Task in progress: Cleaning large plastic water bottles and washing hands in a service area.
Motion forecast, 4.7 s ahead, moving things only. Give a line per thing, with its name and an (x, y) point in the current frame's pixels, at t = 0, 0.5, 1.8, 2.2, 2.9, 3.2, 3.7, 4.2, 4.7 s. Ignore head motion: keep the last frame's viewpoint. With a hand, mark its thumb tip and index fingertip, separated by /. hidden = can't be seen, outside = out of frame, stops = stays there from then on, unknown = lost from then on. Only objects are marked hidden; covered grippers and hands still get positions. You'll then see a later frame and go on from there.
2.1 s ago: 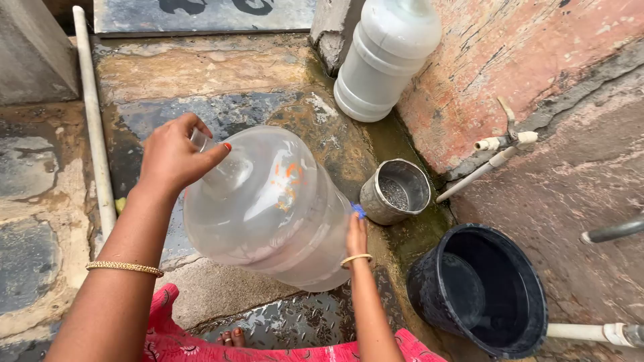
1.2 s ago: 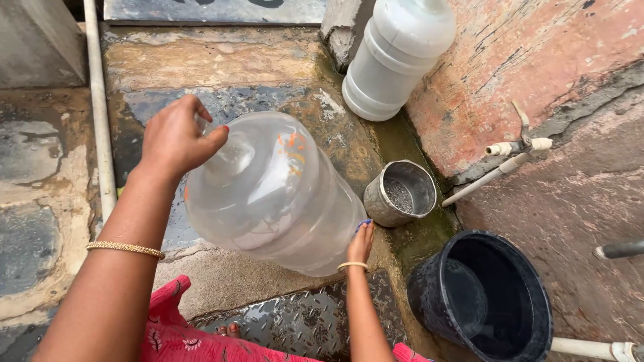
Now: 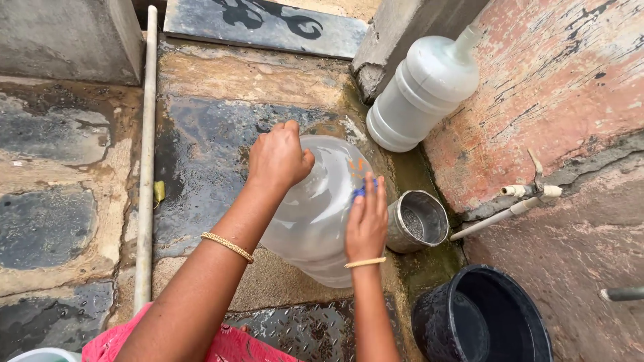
large clear plastic water bottle with orange marking: (318, 209) (309, 212) (297, 206) (315, 202) (309, 206) (327, 200) (323, 202) (328, 211) (346, 212)
blue scrubbing pad: (363, 190) (343, 162) (359, 205) (343, 211) (378, 250) (354, 228) (335, 238) (282, 239) (324, 205)
left hand: (303, 152)/(290, 137) (309, 154)/(300, 140) (274, 151)/(261, 139) (279, 147)/(267, 136) (296, 154)/(271, 131) (300, 156)/(280, 131) (298, 153)/(280, 133) (307, 161)/(292, 142) (326, 170)/(308, 156)
right hand: (359, 196)/(368, 172) (325, 175)/(328, 151) (362, 216)/(362, 201) (343, 222)/(358, 199) (380, 248)/(377, 243) (351, 244)/(366, 220) (307, 258)/(335, 230) (261, 266)/(265, 235) (300, 225)/(318, 194)

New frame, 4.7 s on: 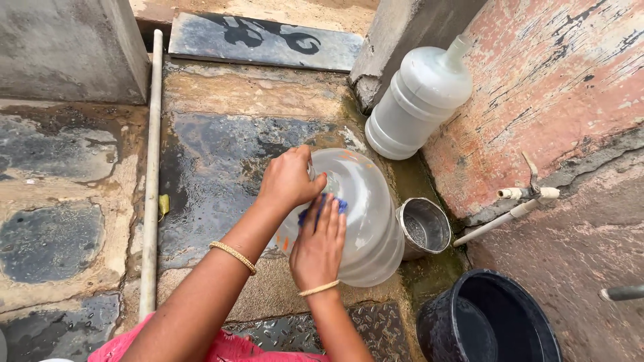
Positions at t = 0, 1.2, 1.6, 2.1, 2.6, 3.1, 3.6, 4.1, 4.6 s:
large clear plastic water bottle with orange marking: (344, 215) (305, 228) (306, 232) (311, 219) (304, 216) (296, 223) (302, 228) (305, 222) (297, 220)
blue scrubbing pad: (323, 209) (356, 224) (359, 224) (352, 235) (351, 248) (369, 293) (360, 250) (364, 237) (370, 246)
left hand: (323, 175)/(306, 163) (275, 165)/(259, 150) (281, 167)/(271, 152) (274, 154)/(259, 142) (266, 154)/(251, 141) (258, 152)/(235, 137) (270, 162)/(252, 148) (268, 160)/(249, 148) (263, 159)/(244, 148)
right hand: (300, 229)/(316, 198) (359, 242)/(363, 216) (377, 239)/(369, 211) (344, 250)/(358, 226) (344, 264)/(357, 245) (397, 281)/(361, 280) (368, 253)/(356, 247) (366, 251)/(371, 232) (372, 255)/(377, 240)

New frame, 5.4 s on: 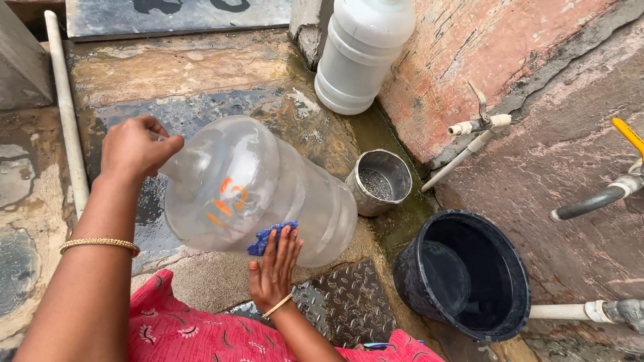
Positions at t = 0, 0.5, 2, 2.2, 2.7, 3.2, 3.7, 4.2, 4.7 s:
large clear plastic water bottle with orange marking: (258, 191) (249, 219) (241, 233) (260, 225) (245, 225) (250, 219) (252, 215) (245, 213) (245, 210)
blue scrubbing pad: (271, 237) (261, 230) (249, 153) (215, 210) (267, 189) (273, 203) (294, 183) (296, 197) (310, 200)
left hand: (180, 140)/(165, 142) (181, 149)/(164, 144) (223, 159)/(207, 149) (211, 150)/(204, 147) (204, 159)/(200, 154) (203, 152)/(200, 151) (192, 151)/(184, 148) (173, 151)/(168, 147) (171, 151)/(164, 148)
right hand: (254, 263)/(277, 231) (238, 262)/(274, 217) (247, 161)/(255, 140) (185, 251)/(207, 200) (261, 211)/(258, 180) (264, 224)/(263, 194) (288, 204)/(302, 175) (298, 212)/(306, 187) (309, 215)/(318, 194)

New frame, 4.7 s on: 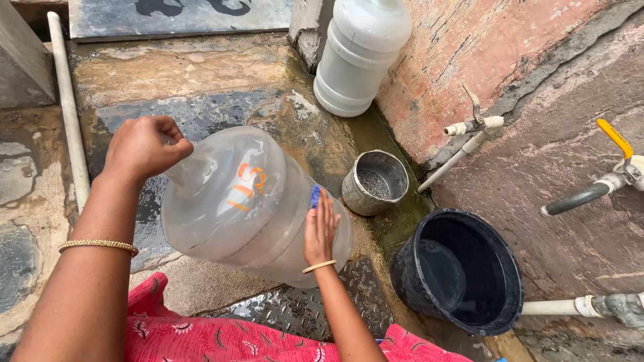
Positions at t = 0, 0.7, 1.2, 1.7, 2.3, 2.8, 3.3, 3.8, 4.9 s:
large clear plastic water bottle with orange marking: (254, 206) (254, 199) (262, 203) (262, 201) (268, 198) (264, 195) (264, 192) (259, 189) (265, 188)
blue scrubbing pad: (315, 197) (349, 226) (341, 207) (356, 219) (343, 212) (345, 219) (347, 225) (352, 218) (274, 201)
left hand: (184, 147)/(177, 144) (182, 144)/(172, 142) (222, 148)/(191, 130) (206, 149)/(180, 134) (222, 143)/(194, 127) (211, 144)/(179, 129) (206, 146)/(174, 131) (196, 145)/(167, 131) (201, 149)/(168, 136)
right hand: (314, 212)/(322, 192) (343, 229)/(355, 225) (345, 214)/(345, 206) (355, 221)/(357, 214) (336, 220)/(348, 210) (337, 228)/(348, 215) (336, 232)/(352, 225) (344, 225)/(360, 215) (271, 225)/(285, 189)

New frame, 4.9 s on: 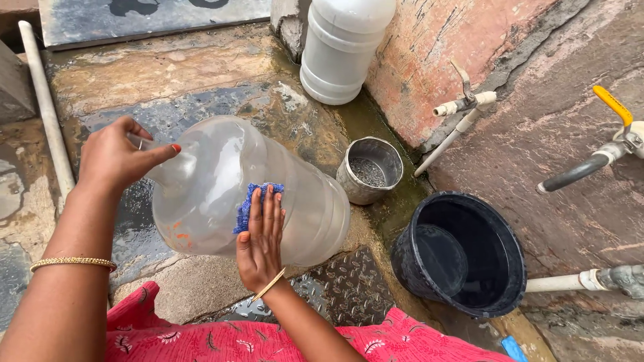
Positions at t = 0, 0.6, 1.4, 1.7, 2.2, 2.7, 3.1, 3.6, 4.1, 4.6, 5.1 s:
large clear plastic water bottle with orange marking: (248, 191) (253, 194) (251, 205) (252, 206) (258, 194) (254, 187) (253, 183) (254, 208) (250, 193) (256, 192) (256, 197)
blue scrubbing pad: (257, 205) (286, 198) (346, 206) (340, 199) (331, 213) (303, 228) (244, 227) (347, 235) (255, 206) (271, 195) (344, 242)
left hand: (177, 156)/(142, 144) (188, 161)/(159, 143) (186, 164)/(162, 147) (192, 161)/(168, 145) (198, 157)/(167, 142) (185, 153)/(152, 147) (175, 151)/(144, 152) (179, 161)/(136, 167) (164, 157)/(129, 180) (179, 152)/(129, 152) (180, 156)/(137, 163)
right hand: (254, 231)/(268, 190) (275, 222)/(291, 188) (340, 205)/(352, 202) (337, 206)/(341, 192) (317, 228)/(335, 209) (277, 243)/(311, 224) (220, 269)/(248, 224) (374, 223)/(346, 221) (248, 230)/(261, 194) (261, 220)/(275, 186) (358, 231)/(341, 228)

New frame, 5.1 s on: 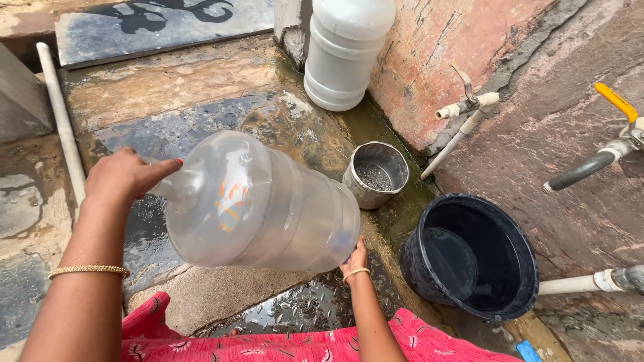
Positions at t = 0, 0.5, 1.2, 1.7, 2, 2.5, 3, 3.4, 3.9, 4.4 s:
large clear plastic water bottle with orange marking: (258, 204) (256, 218) (264, 212) (264, 207) (267, 198) (256, 208) (256, 204) (257, 202) (263, 200) (253, 206)
blue scrubbing pad: (348, 245) (301, 189) (264, 208) (322, 200) (338, 205) (364, 232) (312, 197) (270, 205) (304, 202) (327, 210)
left hand: (181, 167)/(139, 175) (177, 171)/(137, 173) (182, 165)/(153, 154) (189, 161)/(166, 160) (187, 156)/(160, 155) (186, 153)/(145, 144) (179, 157)/(150, 152) (177, 156)/(150, 154) (189, 151)/(164, 146) (176, 158)/(155, 156)
right hand: (361, 234)/(344, 232) (307, 201)/(308, 186) (252, 230)/(271, 194) (317, 214)/(329, 196) (334, 215)/(350, 201) (364, 227)/(351, 230) (306, 213)/(317, 191) (268, 226)/(277, 187) (293, 224)/(307, 189) (318, 220)/(333, 205)

